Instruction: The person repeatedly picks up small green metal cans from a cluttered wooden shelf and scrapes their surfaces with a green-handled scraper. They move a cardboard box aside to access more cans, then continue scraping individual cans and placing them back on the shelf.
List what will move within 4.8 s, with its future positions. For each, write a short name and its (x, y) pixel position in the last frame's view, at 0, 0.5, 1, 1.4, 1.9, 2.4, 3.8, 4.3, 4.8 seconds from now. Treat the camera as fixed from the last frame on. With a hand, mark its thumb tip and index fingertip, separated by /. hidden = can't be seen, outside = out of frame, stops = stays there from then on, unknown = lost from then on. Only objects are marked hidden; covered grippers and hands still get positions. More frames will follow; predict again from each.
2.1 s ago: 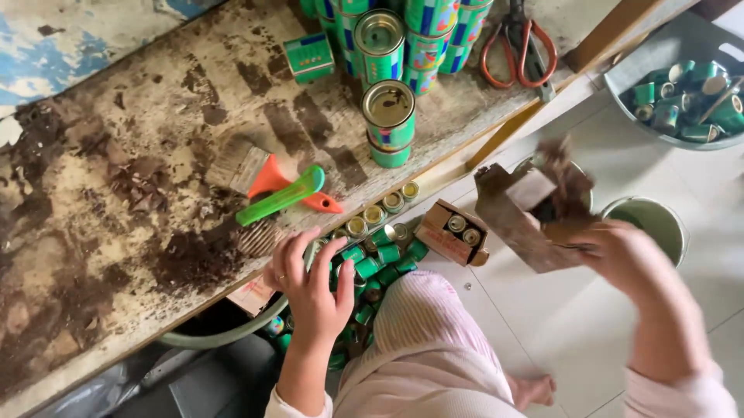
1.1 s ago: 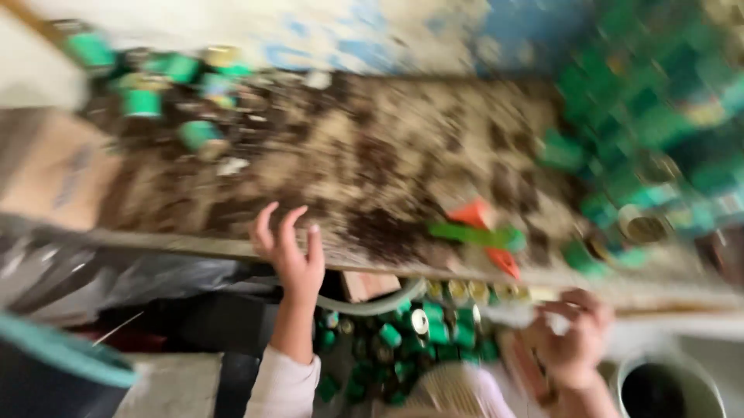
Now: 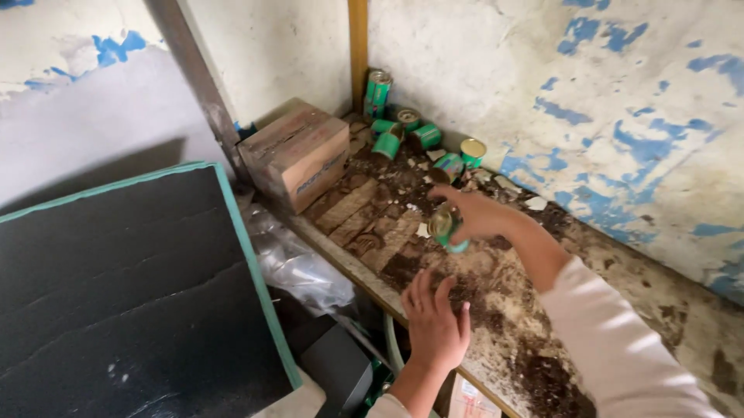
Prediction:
small green can: (446, 229) (464, 294) stops
small green can: (448, 168) (450, 160) (441, 179) (469, 225) hidden hidden (500, 261) stops
small green can: (387, 143) (387, 143) (387, 143) (387, 143) (387, 143) (382, 149) (462, 249) stops
small green can: (382, 125) (382, 125) (382, 125) (382, 125) (382, 125) (382, 125) (425, 177) (497, 223) (497, 223)
left hand: (466, 300)/(451, 280) (486, 315)/(460, 280) (481, 309)/(453, 278) (482, 309)/(455, 280) (443, 294)/(446, 288) (449, 289)/(449, 286) (444, 271)/(442, 267) (488, 312)/(446, 266) (474, 322)/(444, 271)
right hand: (448, 244)/(427, 195) (443, 161)/(455, 169) (431, 188)/(451, 179) (472, 238)/(454, 210) (376, 170)/(372, 122) (378, 165)/(385, 148) (412, 184)/(416, 158) (459, 209)/(481, 201) (483, 248)/(481, 231)

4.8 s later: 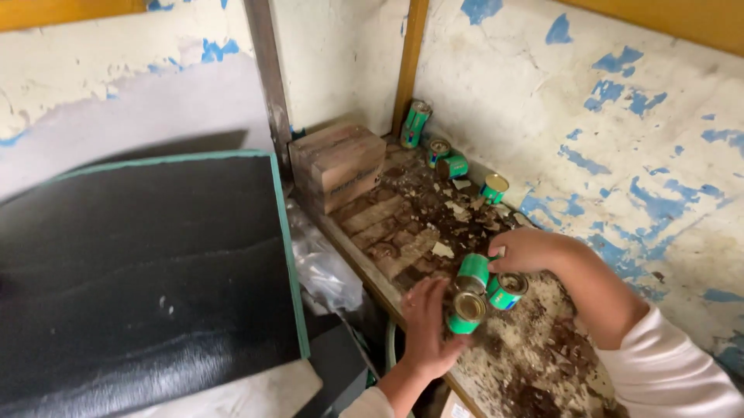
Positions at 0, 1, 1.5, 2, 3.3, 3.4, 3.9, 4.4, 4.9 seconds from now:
small green can: (417, 115) (418, 115) (413, 116) (450, 134) hidden hidden hidden hidden (548, 330)
small green can: (410, 136) (409, 133) (404, 135) (436, 159) hidden hidden hidden hidden (524, 350)
small green can: (453, 167) (453, 167) (453, 167) hidden hidden hidden hidden hidden (492, 228)
left hand: (468, 329)/(449, 282) (399, 253)/(378, 222) (393, 247)/(374, 217) (395, 235)/(376, 214) (444, 290)/(447, 280) (445, 296)/(448, 280) (445, 280)/(443, 275) (451, 302)/(447, 278) (447, 289)/(445, 272)
right hand: (487, 268)/(489, 255) (401, 130)/(429, 127) (396, 130)/(423, 132) (434, 157)/(456, 139) (442, 169)/(445, 144) (436, 169)/(438, 140) (437, 170)/(438, 148) (452, 175)/(431, 162) (480, 231)/(462, 202)

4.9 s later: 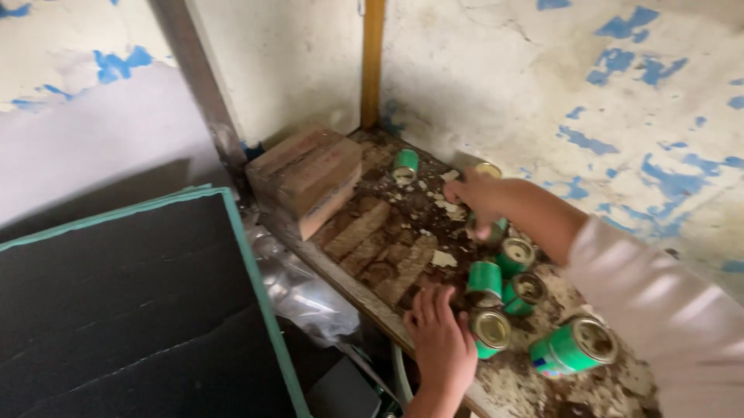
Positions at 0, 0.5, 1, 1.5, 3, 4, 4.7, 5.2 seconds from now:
small green can: (488, 332) (488, 332) (488, 332) (488, 332) (488, 332) (488, 332) (487, 333) outside
small green can: (405, 165) (405, 165) (390, 157) (600, 305) (610, 311) stops
small green can: (494, 229) (517, 254) (542, 281) (569, 311) stops
small green can: (487, 173) (487, 173) (487, 173) (487, 173) outside outside hidden hidden
left hand: (460, 312)/(455, 291) (459, 313)/(456, 296) (466, 320)/(453, 292) (462, 314)/(454, 296) outside outside (509, 350)/(475, 319) (505, 413)/(548, 417)
right hand: (483, 236)/(458, 205) (433, 217)/(441, 198) (387, 172)/(389, 135) (583, 302)/(599, 294) outside outside outside outside

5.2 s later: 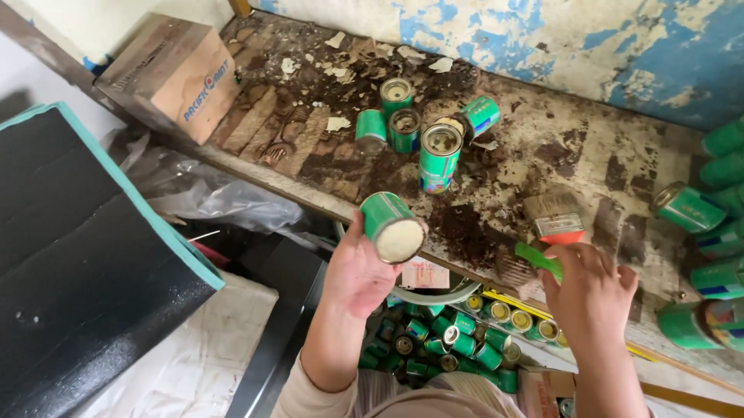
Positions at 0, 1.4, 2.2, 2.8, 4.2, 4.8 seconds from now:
green-handled scraper knife: (539, 260) (496, 285) (499, 283) (504, 284) (493, 291) (488, 298)
small green can: (392, 226) (424, 266) (420, 279) (410, 267) (384, 300) hidden
left hand: (356, 210)/(397, 205) (427, 290)/(412, 251) (422, 308)/(404, 265) (399, 291)/(401, 238) (381, 303)/(391, 283) (400, 306)/(402, 292)
right hand: (547, 274)/(554, 253) (510, 303)/(486, 277) (513, 285)/(475, 264) (528, 303)/(503, 282) (510, 317)/(495, 288) (500, 326)/(487, 295)

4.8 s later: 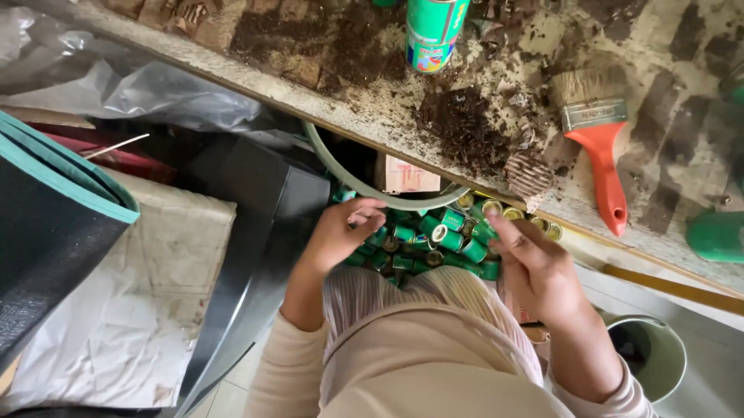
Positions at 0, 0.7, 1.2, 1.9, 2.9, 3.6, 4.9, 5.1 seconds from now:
green-handled scraper knife: (488, 216) (521, 209) (545, 181) (507, 148) (500, 169) (500, 192) (549, 159) (541, 167)
small green can: (437, 14) outside (475, 95) (440, 148) (407, 144) (370, 217) hidden hidden
small green can: (429, 52) (429, 52) (429, 52) (429, 52) (429, 52) (429, 52) (426, 93) (403, 81)
left hand: (381, 221)/(383, 203) (471, 11)/outside (464, 81)/(491, 70) (440, 146)/(437, 120) (371, 134)/(421, 131) (380, 229)/(367, 201) (443, 105)/(432, 68) (374, 68)/(400, 88)
right hand: (499, 247)/(488, 213) (530, 246)/(538, 202) (555, 224)/(565, 170) (539, 199)/(528, 157) (525, 193)/(512, 165) (517, 223)/(510, 190) (559, 197)/(567, 157) (551, 207)/(560, 164)

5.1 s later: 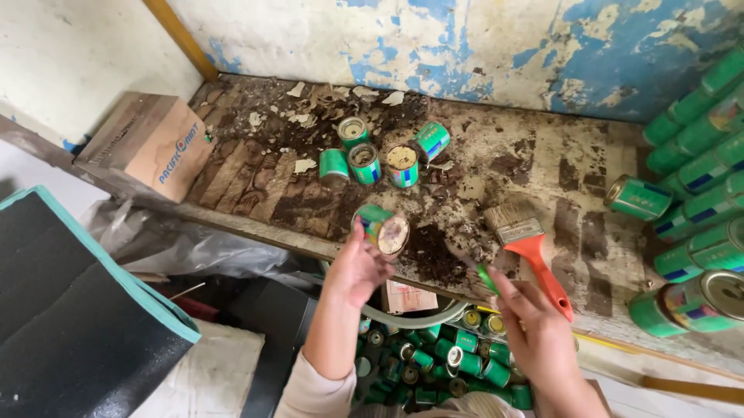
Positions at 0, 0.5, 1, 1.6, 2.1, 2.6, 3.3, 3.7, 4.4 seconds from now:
green-handled scraper knife: (484, 274) (448, 261) (445, 274) (430, 296) (445, 288) (452, 286) (466, 280) (472, 258) (469, 258)
small green can: (381, 229) (406, 247) (399, 252) (396, 256) (403, 261) (413, 267) (404, 265) (395, 253) (394, 242)
left hand: (359, 224)/(380, 233) (389, 246)/(411, 248) (382, 255)/(399, 253) (369, 257)/(405, 248) (377, 263)/(415, 259) (387, 266)/(425, 263) (381, 260)/(408, 256) (374, 253)/(392, 261) (373, 248)/(389, 252)
right hand: (503, 304)/(493, 270) (471, 295)/(459, 262) (472, 308)/(452, 276) (455, 323)/(439, 293) (468, 316)/(455, 288) (474, 309)/(460, 283) (499, 297)/(464, 278) (508, 276)/(481, 263) (500, 269)/(474, 258)

